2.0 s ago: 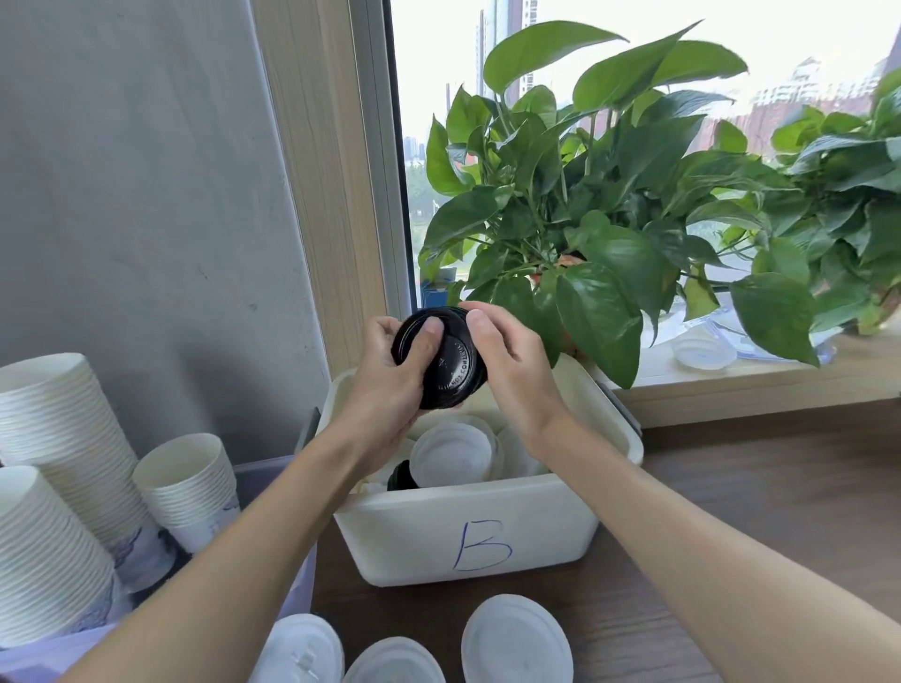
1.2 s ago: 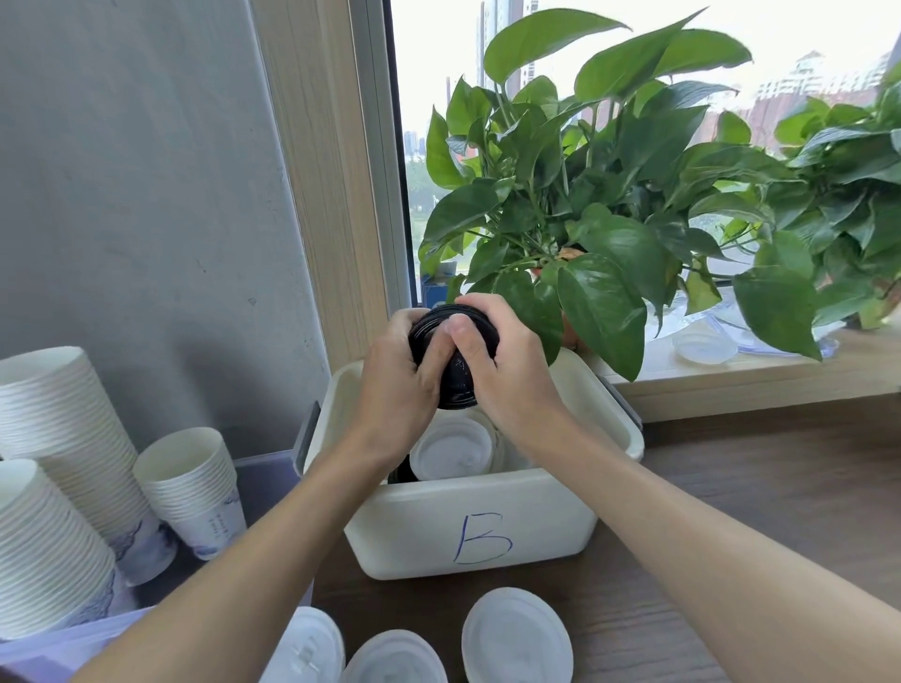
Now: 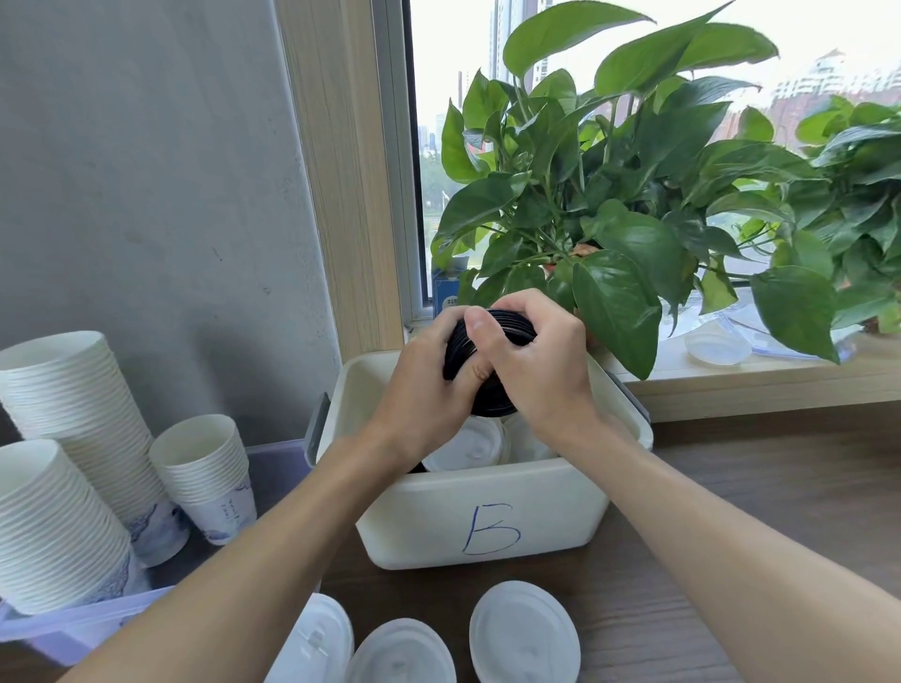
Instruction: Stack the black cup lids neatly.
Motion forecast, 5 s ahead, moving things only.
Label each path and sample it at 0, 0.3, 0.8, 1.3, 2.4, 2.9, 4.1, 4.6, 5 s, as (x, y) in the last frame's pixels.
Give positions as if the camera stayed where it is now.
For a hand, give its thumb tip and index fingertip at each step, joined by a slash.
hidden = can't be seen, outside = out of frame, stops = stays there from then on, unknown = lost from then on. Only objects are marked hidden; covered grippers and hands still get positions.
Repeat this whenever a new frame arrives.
stack of black cup lids: (489, 360) (492, 346) (466, 345) (476, 325) (477, 326) (473, 334) (360, 362) (369, 364) (410, 341)
black cup lid: (418, 468) (418, 468) (418, 468) (418, 468) (418, 468) (418, 468) (418, 468) (416, 429) (457, 353)
left hand: (496, 341)/(493, 330) (491, 333)/(488, 319) (468, 304)/(457, 301) (462, 300)/(463, 296) (464, 314)/(463, 307) (456, 308)/(455, 310) (346, 337)/(334, 340) (360, 338)/(347, 336) (395, 313)/(406, 323)
right hand: (475, 310)/(486, 320) (505, 281)/(500, 311) (476, 300)/(466, 315) (500, 292)/(490, 305) (491, 293)/(487, 291) (479, 300)/(476, 309) (425, 443)/(388, 428) (431, 405)/(447, 415) (480, 342)/(485, 351)

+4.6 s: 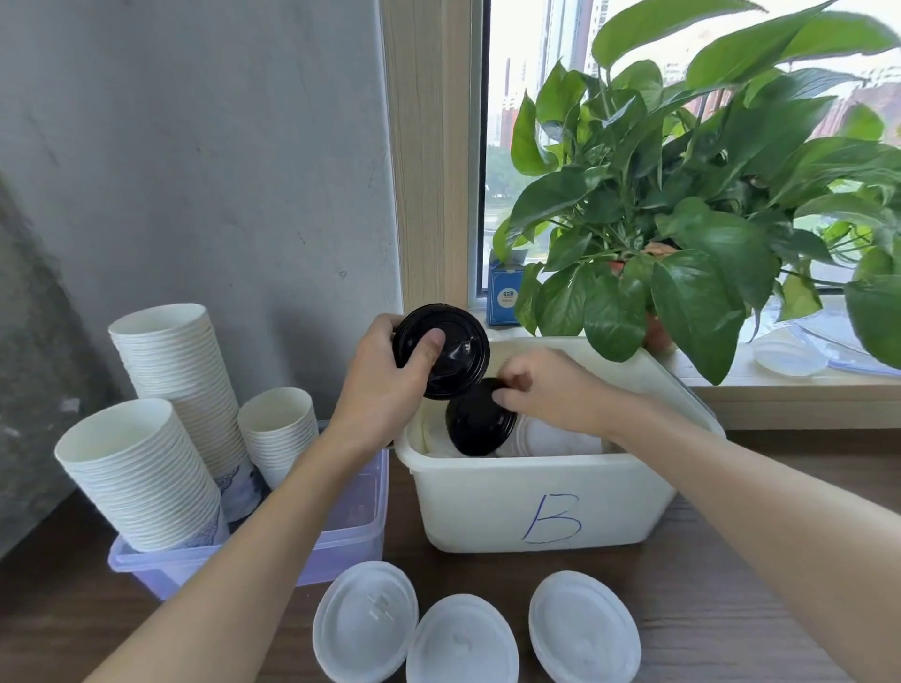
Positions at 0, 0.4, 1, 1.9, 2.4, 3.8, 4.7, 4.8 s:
stack of black cup lids: (441, 351) (482, 331) (519, 350) (522, 346) (531, 352) (534, 360) (529, 349) (530, 349)
black cup lid: (480, 417) (527, 346) hidden hidden hidden hidden hidden hidden
left hand: (435, 326)/(420, 323) (471, 303)/(478, 313) (515, 317)/(508, 325) (529, 324)/(513, 308) (536, 340)/(518, 322) (546, 341)/(530, 329) (529, 330)/(519, 315) (531, 329)/(525, 328)
right hand: (494, 395)/(509, 406) (547, 336)/(554, 345) (530, 305)/(511, 308) (521, 319)/(518, 307) (521, 321)/(518, 298) (541, 296)/(545, 345) (537, 299)/(526, 308) (540, 297)/(528, 307)

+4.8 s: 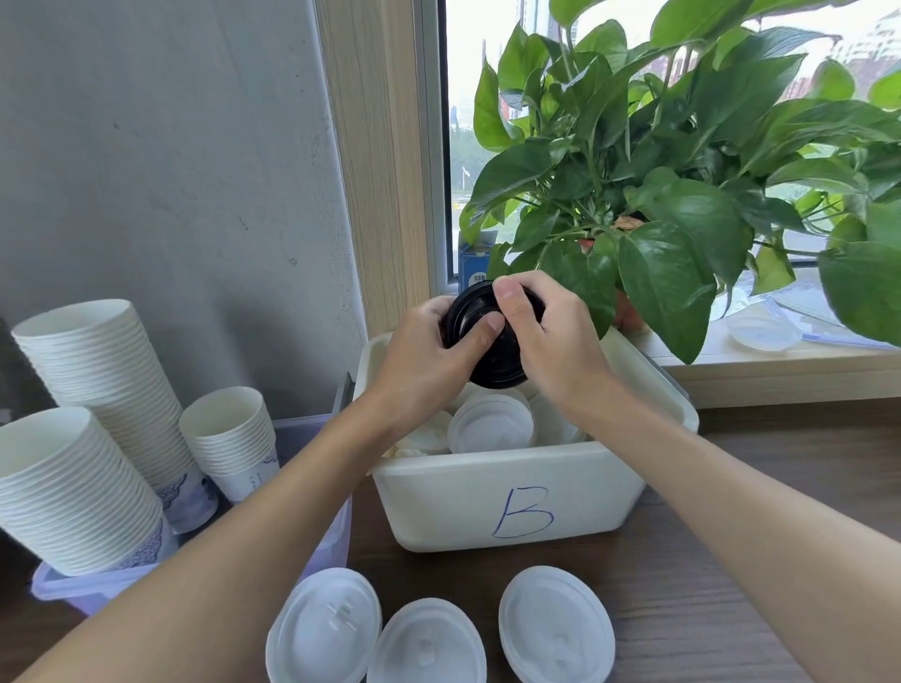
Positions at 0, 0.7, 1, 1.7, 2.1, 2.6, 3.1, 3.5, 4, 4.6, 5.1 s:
stack of black cup lids: (493, 334) (492, 319) (495, 337) (587, 386) (636, 405) (617, 407) (567, 384) (504, 392) (513, 388) (510, 383) (496, 363)
black cup lid: hidden hidden hidden hidden hidden (630, 496) (630, 496) (630, 496) hidden hidden (561, 419)
white plastic bin marked B: (520, 451) (520, 451) (520, 451) (520, 450) (546, 489) stops
white cup lid: hidden hidden hidden hidden hidden (604, 503) (604, 503) (604, 503) (604, 503) (590, 487) (598, 454)
left hand: (493, 312)/(489, 312) (488, 309)/(487, 301) (487, 315)/(486, 310) (514, 469)/(458, 487) (544, 522)/(470, 544) (580, 443)/(566, 413) (582, 374)/(564, 360) (516, 377)/(494, 362) (521, 374)/(501, 351) (520, 369)/(501, 348) (502, 344)/(489, 329)
right hand: (500, 277)/(490, 289) (517, 270)/(505, 283) (497, 281)/(490, 305) (586, 332)/(610, 376) (641, 347)/(641, 350) (610, 370)/(604, 347) (575, 338)/(592, 347) (588, 445)/(605, 447) (593, 509)/(569, 451) (591, 458)/(556, 428) (591, 411)/(581, 414)

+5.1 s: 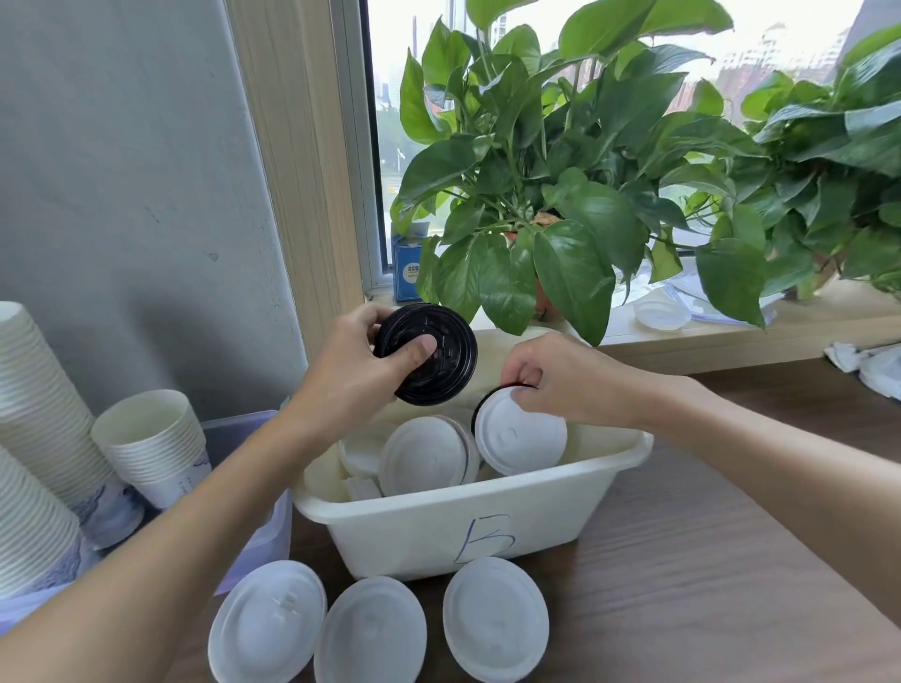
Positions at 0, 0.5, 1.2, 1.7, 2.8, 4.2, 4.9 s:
stack of black cup lids: (427, 353) (423, 366) (419, 342) (442, 347) (458, 352) (445, 351) (458, 364)
black cup lid: (489, 401) (509, 393) (470, 331) hidden hidden hidden hidden
white cup lid: (520, 431) (437, 444) stops
left hand: (432, 336)/(419, 322) (427, 346)/(419, 340) (418, 328)/(411, 310) (436, 342)/(424, 320) (463, 345)/(444, 301) (442, 320)/(440, 319) (464, 339)/(452, 319)
right hand: (515, 392)/(507, 396) (482, 370)/(499, 360) (465, 272)/(454, 293) (448, 299)/(436, 287) (448, 304)/(447, 296) (450, 295)/(444, 306) (458, 297)/(443, 317)

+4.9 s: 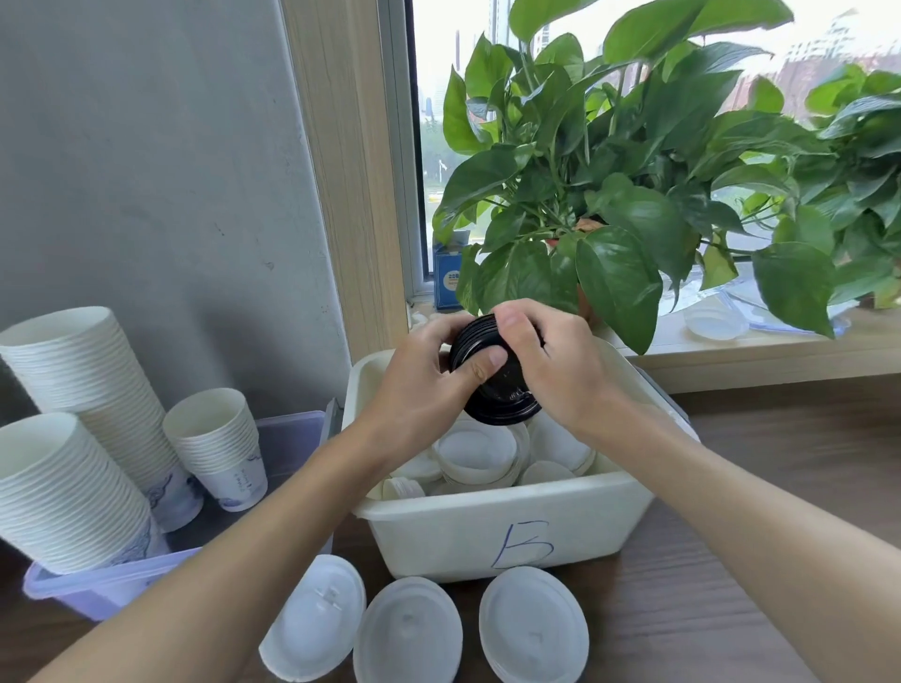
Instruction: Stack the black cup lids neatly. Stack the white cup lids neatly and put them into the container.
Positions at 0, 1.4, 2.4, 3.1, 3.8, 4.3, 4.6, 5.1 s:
stack of black cup lids: (498, 369) (499, 375) (663, 546) (653, 636) (663, 627) stops
white cup lid: (474, 451) (474, 451) (474, 451) (474, 451) (474, 451) (474, 451) (482, 446) (457, 379)
left hand: (504, 345)/(493, 325) (507, 362)/(511, 340) (551, 468)/(519, 496) (448, 648)/(439, 631) (468, 406)/(459, 398) (472, 431)/(457, 383) (448, 415)/(448, 414) (424, 347)/(417, 349)
right hand: (498, 303)/(484, 323) (508, 315)/(493, 335) (656, 496)/(663, 499) (622, 553)/(627, 546) (510, 420)/(510, 397) (497, 404)/(498, 395) (499, 421)/(527, 427) (503, 435)/(490, 412)

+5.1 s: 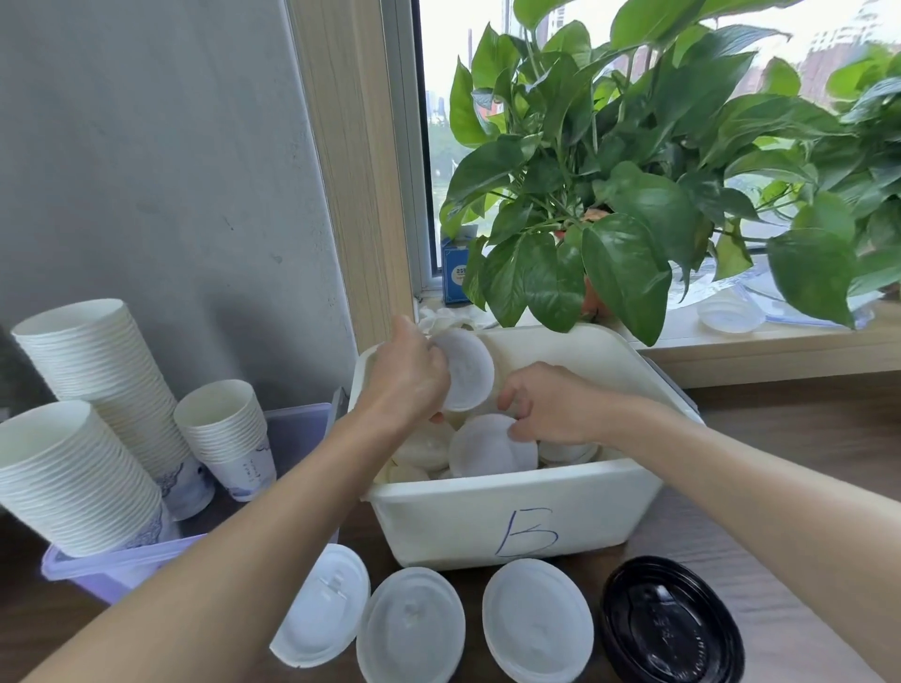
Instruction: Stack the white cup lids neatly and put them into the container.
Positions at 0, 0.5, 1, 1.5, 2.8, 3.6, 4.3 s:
white cup lid: (459, 369) (478, 373) (500, 349) (501, 359) (515, 354) (508, 354) (454, 341)
white cup lid: (493, 448) (503, 350) (501, 347) (500, 364) (514, 352) (509, 353) (455, 342)
left hand: (429, 339)/(422, 342) (467, 314)/(489, 321) (499, 336)/(491, 310) (502, 343)/(506, 319) (516, 353)/(515, 345) (525, 365)/(517, 340) (455, 330)/(444, 300)
right hand: (508, 428)/(496, 405) (531, 329)/(531, 332) (511, 306)/(509, 323) (489, 327)/(489, 308) (519, 298)/(513, 316) (505, 298)/(521, 331) (506, 379)/(515, 401)

